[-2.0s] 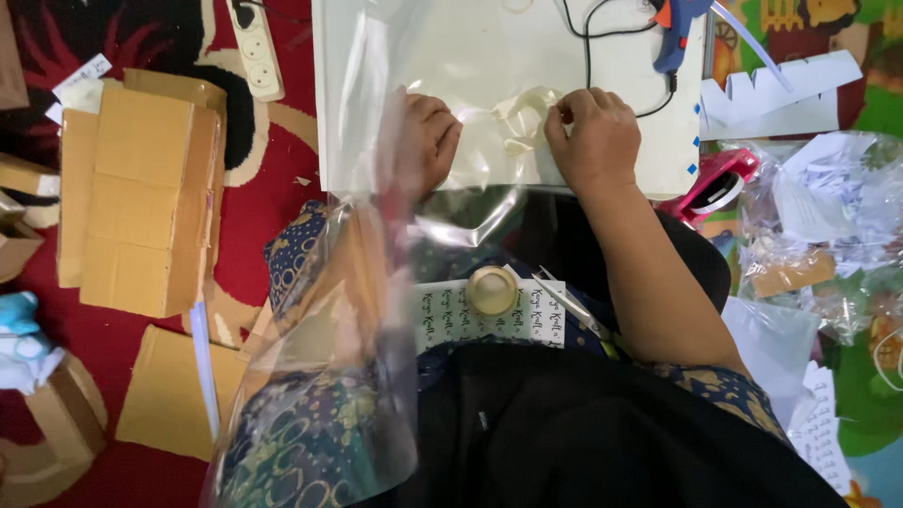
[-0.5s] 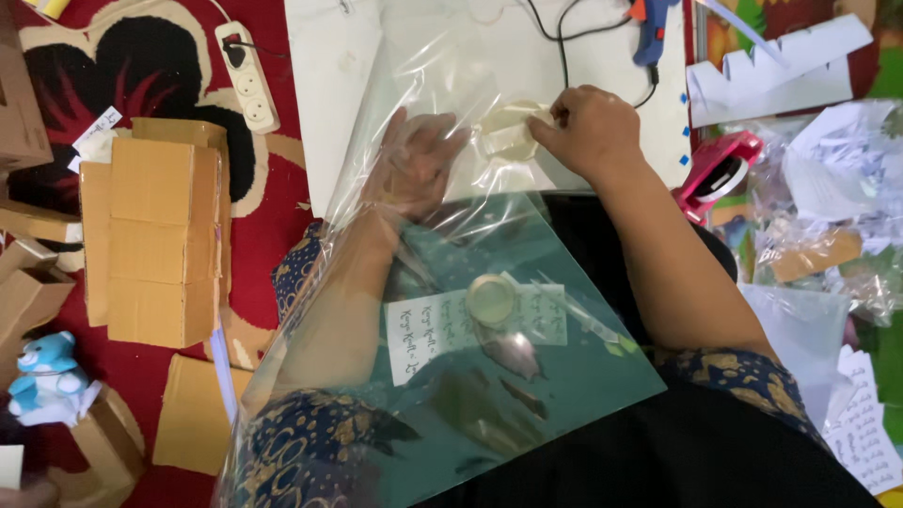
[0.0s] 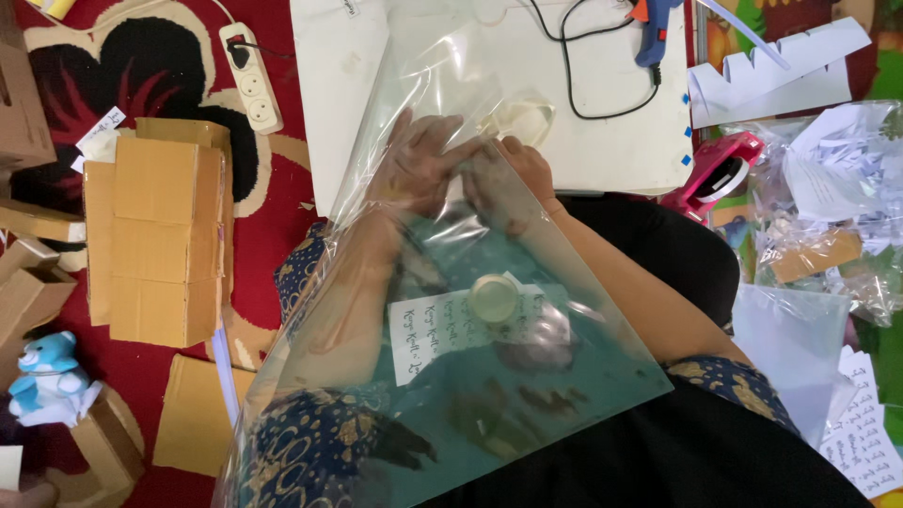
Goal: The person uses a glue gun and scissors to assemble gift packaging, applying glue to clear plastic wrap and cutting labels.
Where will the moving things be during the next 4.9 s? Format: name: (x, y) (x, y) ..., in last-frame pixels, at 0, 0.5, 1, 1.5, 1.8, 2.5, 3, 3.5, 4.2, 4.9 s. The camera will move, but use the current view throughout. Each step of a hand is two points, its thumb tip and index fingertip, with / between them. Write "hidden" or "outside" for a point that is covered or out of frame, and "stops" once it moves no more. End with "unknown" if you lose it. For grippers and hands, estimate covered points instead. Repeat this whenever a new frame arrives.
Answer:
blue hot glue gun: (656, 18) outside outside (756, 6) (589, 103) (548, 113) (576, 143) (565, 147) (583, 138) outside
cream ribbon loop: (516, 121) (509, 127) (506, 131) (505, 130) (501, 135) (502, 137) (506, 131) stops
left hand: (459, 165)/(484, 142) (449, 170)/(472, 146) (450, 163)/(466, 147) (451, 162)/(465, 146) (454, 155)/(462, 148) (450, 160)/(463, 148) (448, 160)/(462, 149) (445, 168)/(467, 148) (447, 172)/(469, 145) (445, 161)/(467, 136)
right hand: (468, 176)/(484, 167) (623, 35)/(661, 38) (672, 18)/(680, 27) (718, 33)/(699, 27) (583, 134)/(587, 135) (557, 140)/(568, 128) (575, 171)/(583, 155) (565, 175)/(587, 161) (581, 168)/(602, 154) (630, 5)/(645, 17)

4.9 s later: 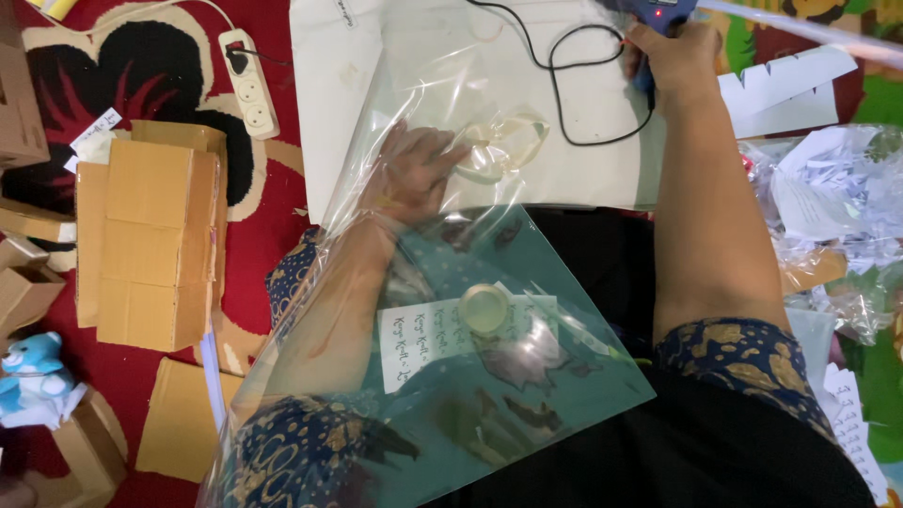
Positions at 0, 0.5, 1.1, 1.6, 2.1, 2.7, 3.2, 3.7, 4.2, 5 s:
blue hot glue gun: (656, 20) (654, 38) stops
left hand: (442, 172)/(464, 149) (438, 169)/(460, 123) (440, 175)/(457, 126) (439, 175)/(458, 133) (450, 173)/(465, 133) (454, 175)/(466, 132) (454, 176)/(466, 134) stops
right hand: (628, 25)/(642, 38) (552, 84)/(561, 66) (511, 143)/(495, 138) (521, 138)/(497, 141) (529, 193)/(506, 174) (548, 179)/(524, 156) (556, 180)/(528, 150) (545, 181)/(519, 166) (574, 178)/(569, 165) (516, 211)/(496, 180)

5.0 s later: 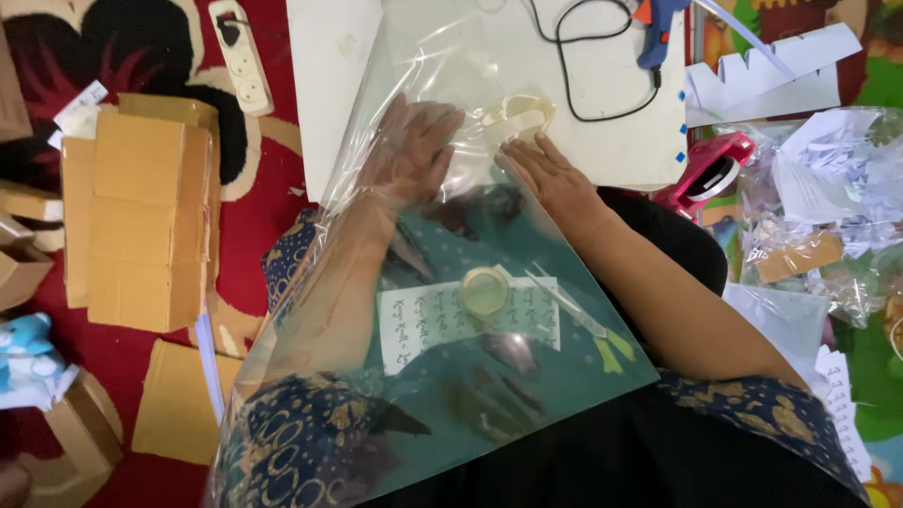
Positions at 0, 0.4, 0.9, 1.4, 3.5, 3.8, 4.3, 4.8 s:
clear plastic gift bag: (427, 251) (427, 251) (353, 232) (294, 217) (227, 463) (222, 446) (268, 500) (268, 500)
small @flowlie.gift label sheet: hidden hidden hidden hidden hidden hidden (528, 321) (524, 279)
cream ribbon loop: (516, 120) (512, 120) (514, 122) (515, 124) (423, 483) (383, 373) outside outside
right hand: (516, 190)/(497, 156) (547, 162)/(519, 140) (578, 257)/(569, 244) (551, 294)/(540, 272) (499, 287)/(489, 283) (506, 271)/(499, 268) (595, 335)/(585, 327) (607, 371)/(618, 352)

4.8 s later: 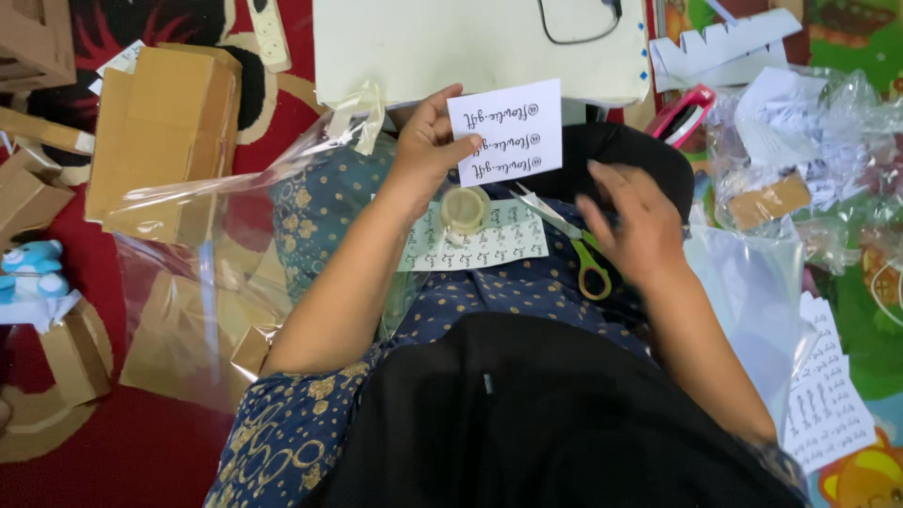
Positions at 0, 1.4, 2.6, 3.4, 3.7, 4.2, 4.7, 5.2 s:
green-handled scissors: (581, 243) (635, 223) (522, 119) stops
small @flowlie.gift label sheet: (506, 131) (456, 69) (490, 22) (488, 34) (488, 39) (488, 36) (486, 35) (498, 46)
left hand: (478, 143)/(465, 98) (438, 99)/(440, 100) (475, 53)/(475, 54) (475, 64)/(475, 63) (474, 66)/(473, 66) (475, 63)/(473, 60) (476, 63)/(471, 58) (485, 72)/(477, 64)
right hand: (581, 207)/(588, 179) (619, 268)/(632, 263) (520, 150)/(506, 155) (510, 150)/(502, 164) (510, 152)/(503, 168) (506, 155)/(510, 172) (502, 161)/(511, 174) (509, 144)/(507, 168)

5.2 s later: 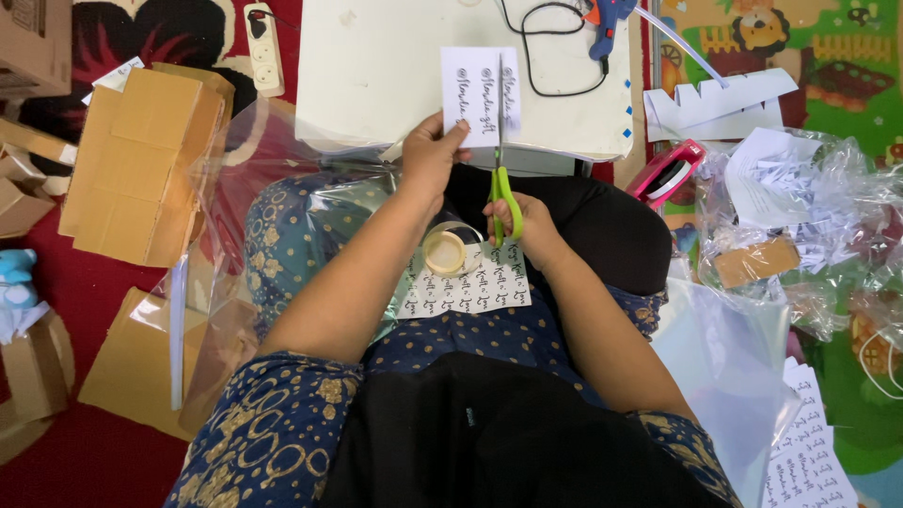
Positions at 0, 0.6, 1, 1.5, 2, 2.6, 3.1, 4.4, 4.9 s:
green-handled scissors: (501, 172) (507, 164) (503, 156) (509, 152) (506, 145) (539, 144) (559, 141) (827, 118) (523, 155)
small @flowlie.gift label sheet: (480, 96) (490, 107) (486, 102) (493, 113) (481, 110) (436, 299) stops
long Karya Kraft n' Love label sheet: (461, 282) (461, 282) (461, 282) (461, 282) (461, 282) (462, 280) (473, 277) (573, 137) (359, 42)
left hand: (464, 121)/(459, 111) (476, 132)/(470, 122) (472, 126)/(465, 115) (478, 135)/(467, 119) (471, 134)/(460, 120) (480, 248)/(481, 230) (508, 236)/(508, 235) (439, 125)/(439, 116) (234, 45)/(235, 43)
right hand: (486, 195)/(484, 216) (494, 187)/(489, 205) (484, 184)/(492, 207) (495, 169)/(492, 192) (489, 167)/(492, 185) (539, 160)/(513, 177) (564, 180)/(523, 169) (718, 128)/(745, 121) (532, 196)/(500, 195)

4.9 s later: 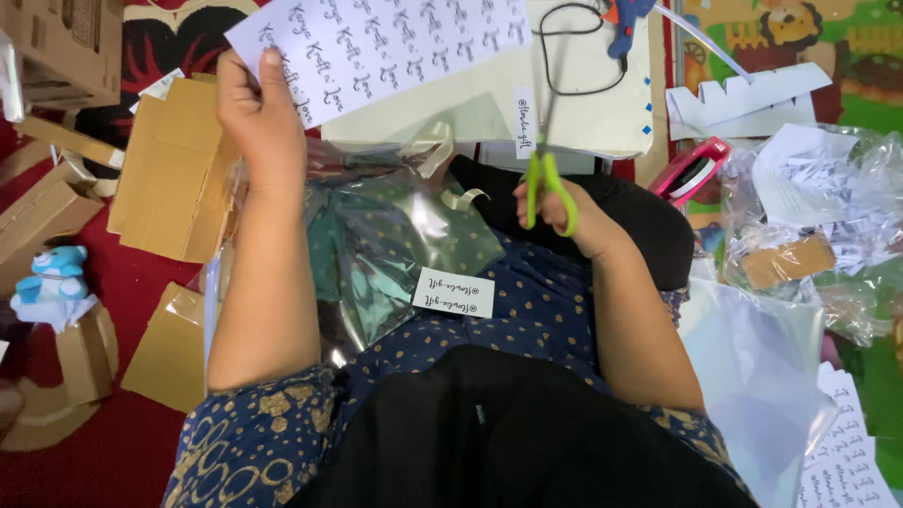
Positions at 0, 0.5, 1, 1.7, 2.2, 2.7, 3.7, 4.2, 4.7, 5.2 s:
green-handled scissors: (542, 155) (532, 158) (527, 159) (527, 159) (533, 156) (527, 153) (522, 159) (528, 157) (602, 179) (631, 221)
long Karya Kraft n' Love label sheet: (384, 49) (425, 70) (421, 74) (420, 78) (439, 99) (434, 102) (440, 123) (430, 124) (465, 270) (476, 284)
left hand: (268, 55)/(269, 53) (313, 76)/(315, 82) (310, 80)/(310, 84) (316, 84)/(315, 84) (339, 101)/(338, 95) (340, 99)/(342, 97) (356, 114)/(356, 118) (354, 114)/(354, 121) (412, 239)/(414, 230) (443, 246)/(421, 247)
right hand: (550, 196)/(519, 195) (542, 188)/(511, 200) (536, 190)/(510, 203) (514, 190)/(517, 205) (530, 185)/(515, 201) (517, 179)/(519, 200) (516, 169)/(515, 199) (519, 161)/(518, 194) (601, 207)/(582, 217) (657, 242)/(606, 260)

